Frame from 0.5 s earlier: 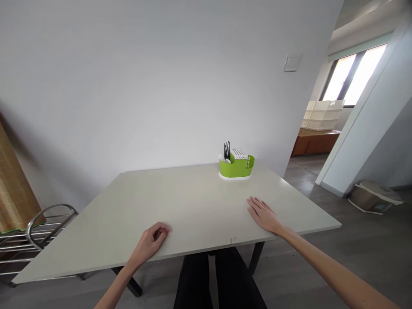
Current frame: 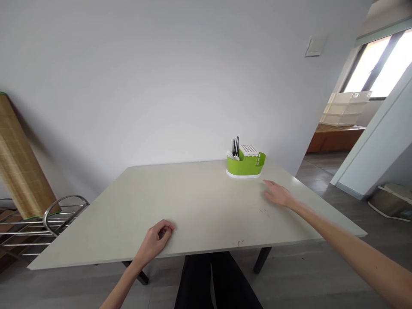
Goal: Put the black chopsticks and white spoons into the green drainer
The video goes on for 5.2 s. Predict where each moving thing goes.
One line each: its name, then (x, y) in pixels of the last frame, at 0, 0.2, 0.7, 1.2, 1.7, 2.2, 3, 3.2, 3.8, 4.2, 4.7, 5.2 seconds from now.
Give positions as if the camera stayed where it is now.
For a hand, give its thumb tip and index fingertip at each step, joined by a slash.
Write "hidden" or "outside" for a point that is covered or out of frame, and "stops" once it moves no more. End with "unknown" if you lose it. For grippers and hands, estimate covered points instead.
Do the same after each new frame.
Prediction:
green drainer with white rack: (245, 165) (245, 165) (245, 167) (233, 172) (215, 178) (207, 180) stops
bunch of black chopsticks: (236, 149) (236, 149) (236, 149) (236, 149) (236, 149) (236, 149) (196, 166) (196, 166) (166, 154) (174, 190) (173, 201) (145, 198)
left hand: (172, 227)/(174, 231) (172, 227)/(174, 231) (172, 228)/(174, 231) (173, 227)/(175, 231) (173, 226)/(175, 230) (169, 209)/(171, 212) (204, 152)/(202, 156) (200, 150)/(200, 156) (150, 142)/(148, 143) (164, 167)/(163, 170) (176, 190)/(177, 201) (153, 199)/(147, 204)
right hand: (265, 191)/(263, 182) (263, 181)/(263, 168) (253, 180)/(255, 167) (243, 188)/(244, 172) (223, 194)/(225, 177) (216, 198)/(217, 180) (231, 202)/(232, 189) (231, 203)/(230, 191) (228, 204)/(226, 197) (180, 199)/(177, 208) (173, 207)/(178, 218) (198, 212)/(199, 222)

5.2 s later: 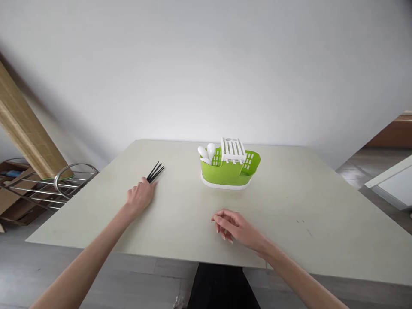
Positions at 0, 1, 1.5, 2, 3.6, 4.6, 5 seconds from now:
bunch of black chopsticks: (147, 181) (145, 186) (141, 195) stops
bunch of white spoons: (207, 154) (207, 154) (207, 154) (213, 150) hidden (159, 190) (160, 192)
left hand: (157, 182)/(150, 186) (147, 193)/(148, 182) (193, 165)/(186, 152) (217, 144)/(206, 138) unknown
right hand: (215, 216)/(213, 225) (261, 171)/(259, 163) (250, 178)/(243, 174) (246, 178)/(243, 174) stops

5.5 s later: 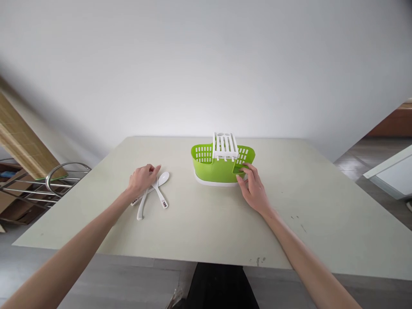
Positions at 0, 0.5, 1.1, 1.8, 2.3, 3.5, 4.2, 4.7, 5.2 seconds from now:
green drainer with white rack: (221, 165) (221, 165) (176, 153) (155, 150) stops
left hand: (160, 167)/(154, 175) (156, 177)/(156, 180) (180, 215)/(179, 220) (181, 214)/(180, 220) (182, 214)/(180, 220) (180, 216)/(177, 222) (179, 219)/(177, 225) (179, 219)/(176, 225) (116, 199)/(117, 200)
right hand: (239, 178)/(238, 171) (238, 178)/(237, 171) (189, 163)/(192, 159) (168, 165)/(171, 155) (168, 165)/(170, 155) (256, 196)/(252, 184) (268, 211)/(264, 195) stops

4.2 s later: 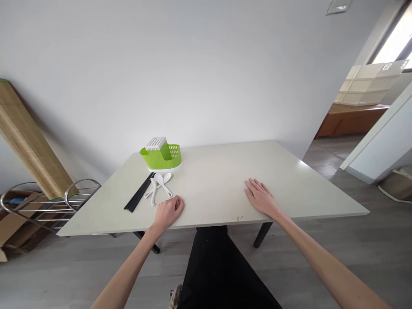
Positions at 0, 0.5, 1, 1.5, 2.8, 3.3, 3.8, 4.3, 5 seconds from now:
bunch of black chopsticks: (140, 193) (140, 193) (140, 193) (140, 193) (189, 189) (198, 190) (197, 193) stops
left hand: (182, 201)/(180, 207) (181, 202)/(180, 208) (137, 190)/(135, 193) (147, 192)/(138, 193) (187, 197)/(188, 190) (200, 196)/(197, 189) (194, 190)/(188, 178) (170, 188)/(155, 184) (158, 193)/(160, 193)

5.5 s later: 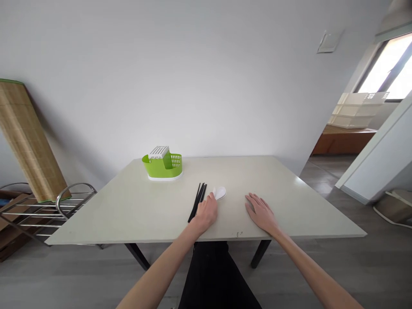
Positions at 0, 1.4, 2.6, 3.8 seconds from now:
green drainer with white rack: (163, 165) (163, 165) (214, 164) (214, 163)
bunch of white spoons: (216, 197) (227, 201) stops
left hand: (211, 205)/(213, 201) (172, 157)/(165, 149) (221, 160)/(218, 151) (199, 196)/(193, 201)

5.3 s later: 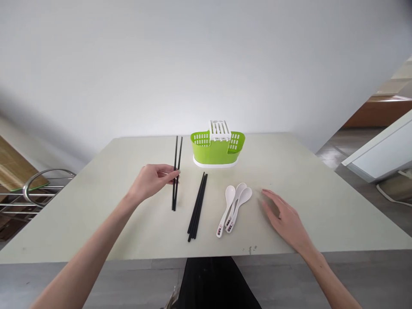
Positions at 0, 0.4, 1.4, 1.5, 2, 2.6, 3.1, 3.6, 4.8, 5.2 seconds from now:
pair of black chopsticks: (176, 173) (197, 185) (204, 207) (204, 206) (190, 200) (156, 112) (200, 126) (202, 127) (205, 130) (206, 131)
left hand: (181, 174)/(178, 178) (199, 178)/(200, 184) (191, 188)/(195, 192) (192, 188)/(195, 192) (179, 187)/(184, 189) (155, 107)/(153, 113) (204, 122)/(200, 124) (205, 124)/(203, 125) (210, 124)/(205, 130) (207, 124)/(201, 123)
right hand: (263, 203)/(259, 193) (212, 207)/(200, 207) (223, 220)/(208, 226) (223, 220)/(209, 226) (212, 215)/(203, 218) (278, 198)/(268, 198) (276, 195)/(269, 194) (228, 162)/(224, 153) (261, 184)/(254, 171) (267, 191)/(262, 181)

